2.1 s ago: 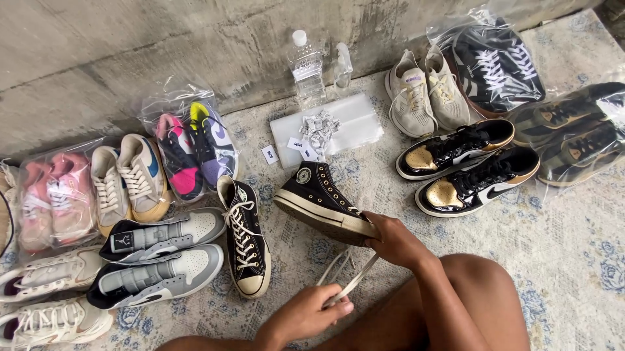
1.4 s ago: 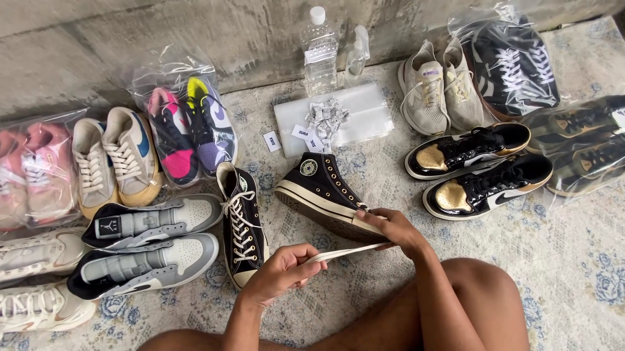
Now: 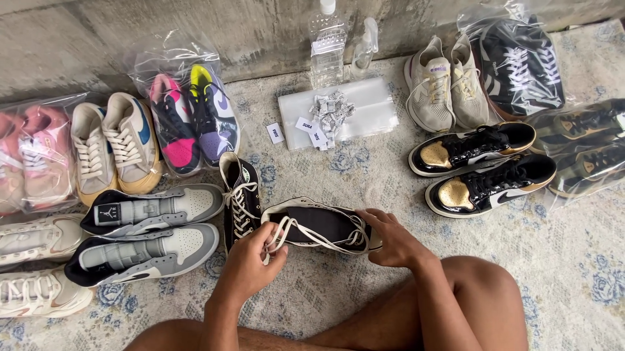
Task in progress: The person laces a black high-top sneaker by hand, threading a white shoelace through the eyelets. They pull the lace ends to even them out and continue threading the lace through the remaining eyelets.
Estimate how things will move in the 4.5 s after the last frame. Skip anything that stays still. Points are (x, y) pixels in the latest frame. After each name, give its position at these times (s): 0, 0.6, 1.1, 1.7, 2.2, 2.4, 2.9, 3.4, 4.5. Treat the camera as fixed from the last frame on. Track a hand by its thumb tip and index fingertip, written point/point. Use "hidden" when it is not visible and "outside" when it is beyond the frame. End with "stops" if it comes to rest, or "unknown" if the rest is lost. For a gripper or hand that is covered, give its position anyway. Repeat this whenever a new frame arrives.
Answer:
white shoelace: (305, 234) (308, 224) (308, 228) (284, 276) (274, 271) (301, 265) (321, 265) (318, 282) (318, 271)
left hand: (285, 251)/(280, 243) (288, 218)/(290, 212) (316, 236)/(307, 237) (269, 275)/(260, 289) (199, 257)/(202, 274) (249, 240)/(241, 265) (302, 270)/(293, 258) (295, 290)/(305, 299) (316, 257)/(302, 242)
right hand: (382, 258)/(356, 210) (337, 265)/(355, 209) (328, 244)/(355, 227) (281, 286)/(279, 246) (346, 261)/(355, 271) (365, 231)/(368, 262) (327, 262)/(333, 284) (336, 252)/(332, 255) (349, 260)/(355, 234)

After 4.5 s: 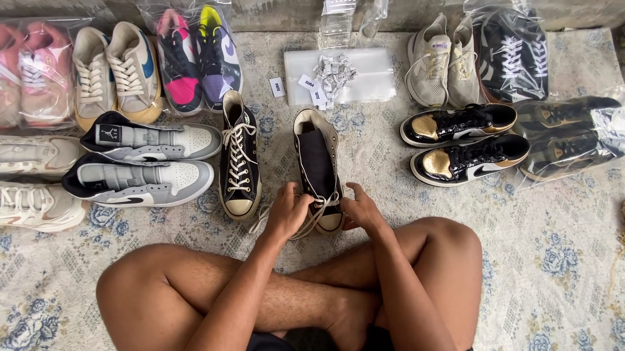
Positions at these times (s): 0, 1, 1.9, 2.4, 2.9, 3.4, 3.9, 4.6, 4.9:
white shoelace: (312, 213) (313, 197) stops
left hand: (313, 198)/(299, 188) (316, 213)/(303, 177) (322, 203)/(302, 177) (311, 199)/(304, 202) (323, 213)/(318, 218) (322, 217)/(318, 220) (309, 204)/(306, 198) (327, 231)/(329, 238) (325, 245)/(323, 258)
right hand: (342, 205)/(348, 187) (332, 212)/(337, 186) (333, 207)/(337, 178) (338, 197)/(335, 189) (329, 191)/(331, 206) (329, 192)/(327, 200) (321, 196)/(321, 202) (325, 186)/(321, 190) (335, 182)/(329, 182)

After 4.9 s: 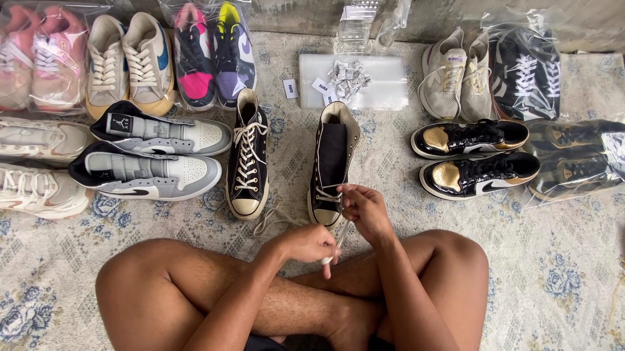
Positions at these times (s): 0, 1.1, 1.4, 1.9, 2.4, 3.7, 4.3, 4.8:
left hand: (333, 252)/(330, 265) (315, 201)/(313, 186) (316, 199)/(314, 188) (322, 196)/(317, 204) (318, 199)/(318, 205) (345, 238)/(334, 243) (318, 202)/(321, 198) (320, 200)/(329, 190)
right hand: (347, 189)/(341, 189) (335, 206)/(337, 216) (332, 203)/(332, 208) (317, 219)/(318, 221) (339, 206)/(339, 208) (327, 211)/(334, 215) (334, 200)/(336, 208) (341, 199)/(336, 205)

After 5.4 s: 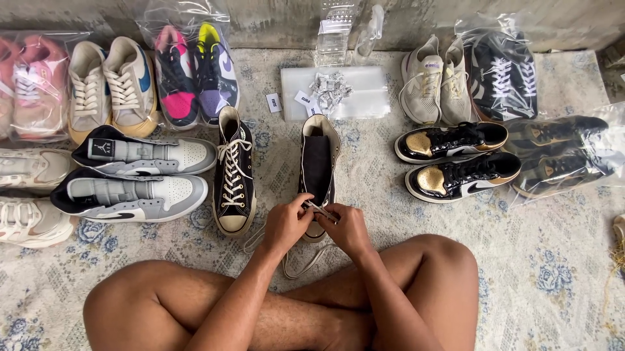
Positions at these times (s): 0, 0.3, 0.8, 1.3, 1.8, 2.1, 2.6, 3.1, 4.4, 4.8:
left hand: (309, 208)/(312, 199) (306, 205)/(313, 196) (309, 207)/(314, 206) (307, 208)/(312, 200) (323, 224)/(301, 187) (322, 223)/(302, 189) (324, 222)/(306, 189) (327, 220)/(304, 185) (330, 216)/(311, 182) (328, 215)/(309, 184)
right hand: (320, 215)/(323, 214) (325, 213)/(322, 217) (322, 213)/(320, 218) (321, 212)/(319, 213) (324, 211)/(324, 218) (319, 216)/(325, 224) (317, 207)/(318, 219) (328, 207)/(325, 214) (333, 208)/(329, 215) (326, 209)/(322, 215)

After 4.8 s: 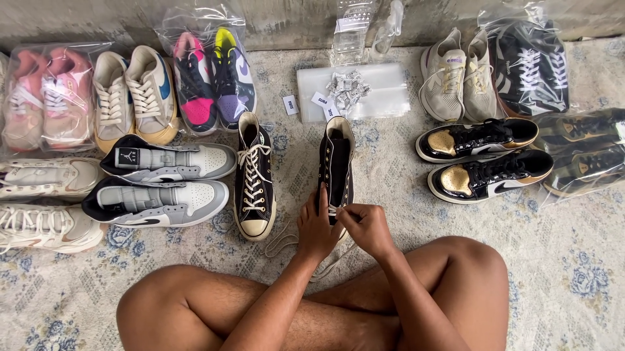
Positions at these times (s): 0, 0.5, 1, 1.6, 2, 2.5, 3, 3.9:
white shoelace: (335, 212) (335, 211) (336, 212) (334, 213) (335, 210) (338, 211) (342, 199) (351, 201)
left hand: (343, 217)/(323, 186) (338, 214)/(319, 188) (342, 215)/(322, 191) (335, 215)/(322, 191) (346, 215)/(322, 182) (338, 209)/(341, 199) (308, 192)/(312, 189) (323, 246)/(317, 246)
right hand: (342, 213)/(338, 219) (342, 212)/(336, 217) (343, 212)/(337, 217) (339, 215)/(337, 226) (346, 215)/(341, 226) (340, 216)/(338, 230) (383, 197)/(375, 210) (392, 187)/(384, 196)

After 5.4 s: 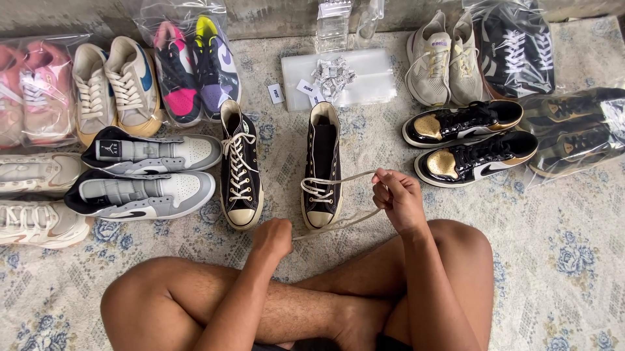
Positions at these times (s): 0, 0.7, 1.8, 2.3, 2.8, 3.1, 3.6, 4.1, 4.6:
white shoelace: (337, 187) (337, 190) (338, 202) (332, 202) (329, 199) (334, 201) (338, 205) (324, 210) (313, 213)
left hand: (282, 242)/(281, 243) (302, 209)/(300, 215) (303, 197)/(304, 189) (304, 199)/(305, 192) (307, 199)/(308, 192) (294, 227)/(293, 230) (298, 239)/(290, 248) (303, 233)/(303, 229) (303, 222)/(305, 214)
right hand: (382, 170)/(375, 180) (372, 185)/(366, 200) (372, 185)/(370, 197) (353, 196)/(359, 193) (328, 205)/(327, 194) (330, 228)/(329, 226) (339, 233)/(333, 231) (332, 242)/(338, 236) (319, 226)/(321, 218)

